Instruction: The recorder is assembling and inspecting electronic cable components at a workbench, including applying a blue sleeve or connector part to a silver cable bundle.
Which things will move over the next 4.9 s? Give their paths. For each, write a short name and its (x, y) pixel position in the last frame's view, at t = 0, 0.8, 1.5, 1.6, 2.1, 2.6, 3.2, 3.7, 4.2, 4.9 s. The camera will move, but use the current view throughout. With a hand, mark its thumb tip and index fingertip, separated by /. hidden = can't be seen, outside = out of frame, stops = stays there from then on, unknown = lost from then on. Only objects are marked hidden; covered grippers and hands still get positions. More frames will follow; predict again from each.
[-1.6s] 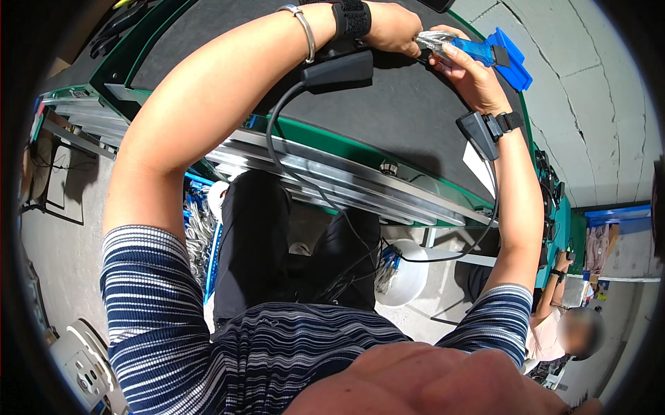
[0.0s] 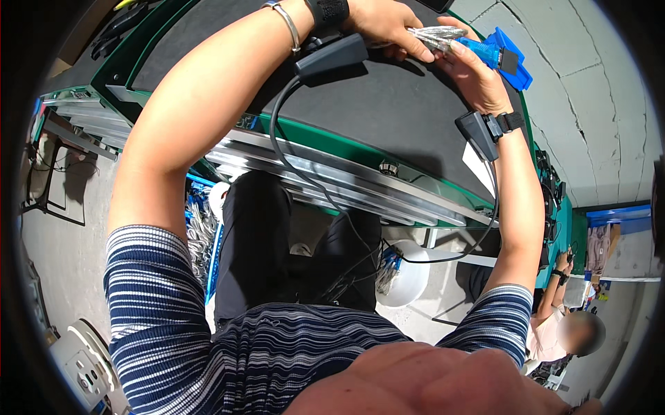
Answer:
left hand: (430, 61)/(407, 55) (439, 56)/(419, 46) (432, 51)/(411, 46) (428, 53)/(408, 45) (421, 63)/(405, 52) (420, 57)/(404, 46) (440, 42)/(409, 41) (437, 36)/(408, 36) (443, 33)/(416, 27) (433, 50)/(419, 34)
right hand: (458, 44)/(441, 21) (469, 35)/(441, 20) (469, 32)/(430, 30) (465, 32)/(428, 31) (461, 33)/(426, 34) (463, 33)/(426, 33) (464, 34)/(434, 33) (464, 33)/(431, 37) stops

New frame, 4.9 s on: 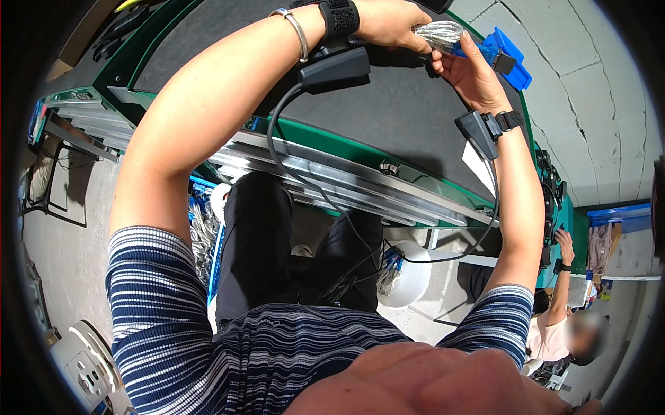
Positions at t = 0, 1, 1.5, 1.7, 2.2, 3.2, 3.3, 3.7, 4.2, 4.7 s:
left hand: (431, 51)/(417, 34) (445, 42)/(429, 31) (440, 40)/(425, 29) (440, 39)/(424, 28) (445, 33)/(432, 29) (443, 27)/(407, 41) (441, 32)/(407, 43) (442, 49)/(421, 53) (436, 60)/(425, 55) (423, 54)/(415, 38)

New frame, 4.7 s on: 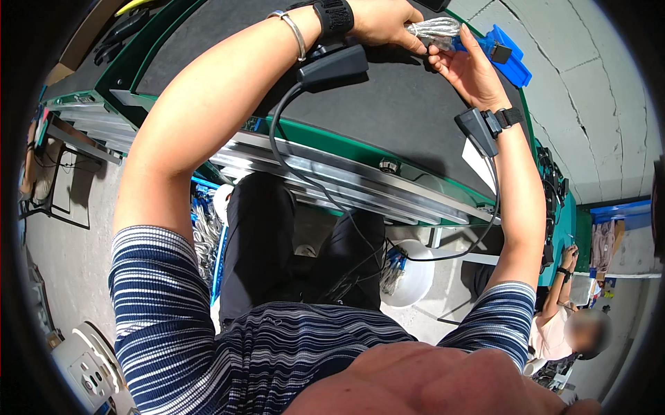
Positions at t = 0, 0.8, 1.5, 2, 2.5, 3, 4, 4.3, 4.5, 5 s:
left hand: (422, 52)/(414, 36) (425, 49)/(407, 29) (422, 52)/(405, 31) (420, 52)/(406, 31) (419, 52)/(406, 32) (423, 50)/(405, 30) (426, 46)/(408, 36) (427, 59)/(409, 51) (424, 64)/(414, 48) (414, 51)/(406, 32)
right hand: (465, 29)/(432, 34) (458, 31)/(428, 38) (453, 35)/(425, 41) (452, 35)/(424, 42) (450, 36)/(424, 43) (448, 37)/(423, 44) (446, 38)/(423, 39) (442, 45)/(426, 35) (437, 51)/(424, 39) (446, 37)/(428, 43)

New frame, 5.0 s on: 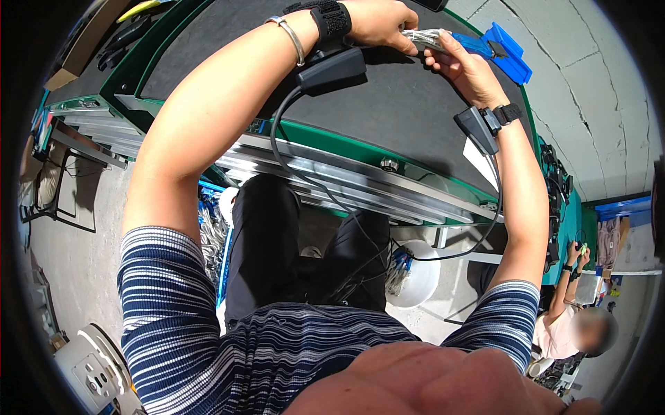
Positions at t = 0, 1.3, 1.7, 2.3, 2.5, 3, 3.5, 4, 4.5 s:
left hand: (412, 51)/(404, 32) (409, 49)/(403, 39) (403, 45)/(395, 28) (406, 44)/(397, 31) (403, 39)/(395, 26) (409, 45)/(401, 33) (408, 46)/(400, 30) (413, 51)/(406, 38) (413, 47)/(411, 36)
right hand: (444, 36)/(426, 42) (445, 37)/(423, 31) (446, 32)/(424, 42) (456, 28)/(426, 40) (452, 29)/(426, 41) (445, 40)/(423, 43) (451, 37)/(425, 41) (460, 37)/(423, 34) (461, 35)/(423, 41)

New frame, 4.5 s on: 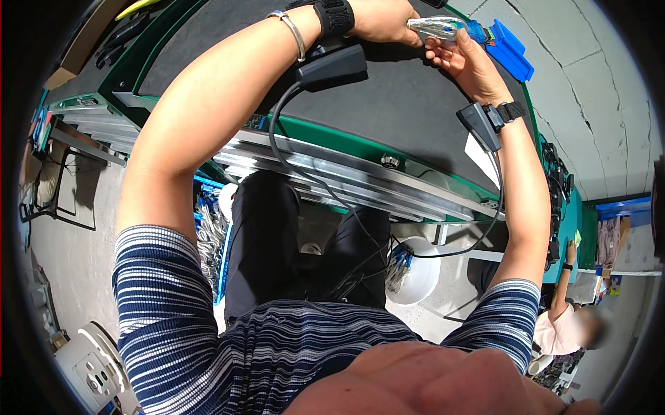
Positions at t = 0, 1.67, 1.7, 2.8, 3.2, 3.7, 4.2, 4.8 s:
left hand: (415, 43)/(412, 32) (414, 49)/(408, 39) (414, 49)/(408, 39) (415, 53)/(414, 45) (415, 53)/(413, 44) (415, 50)/(412, 40) (411, 44)/(405, 36) (411, 32)/(405, 20)

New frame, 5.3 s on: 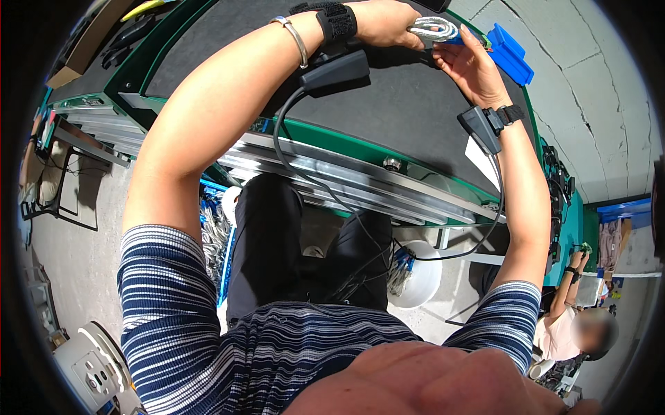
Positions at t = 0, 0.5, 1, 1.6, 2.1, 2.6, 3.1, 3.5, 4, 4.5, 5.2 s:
coiled silver cable with blue connector: (443, 31) (436, 22) (431, 40) (422, 37) (418, 33) (414, 42) (417, 41) (412, 49) (411, 41) stops
left hand: (416, 45)/(409, 32) (413, 32)/(410, 14) (412, 61)/(411, 39) (402, 52)/(398, 31) (401, 37)/(412, 13) (404, 57)/(399, 37) (405, 51)/(400, 27) (403, 62)/(391, 36) (404, 59)/(390, 33) (401, 56)/(390, 30) (404, 57)/(389, 36)
right hand: (465, 31)/(438, 30) (460, 33)/(436, 32) (451, 40)/(431, 33) (462, 32)/(448, 19) (438, 42)/(430, 32) (427, 55)/(424, 34) (438, 42)/(427, 34) (423, 75)/(424, 26) (425, 60)/(426, 37) (434, 43)/(423, 41) (427, 56)/(423, 44)

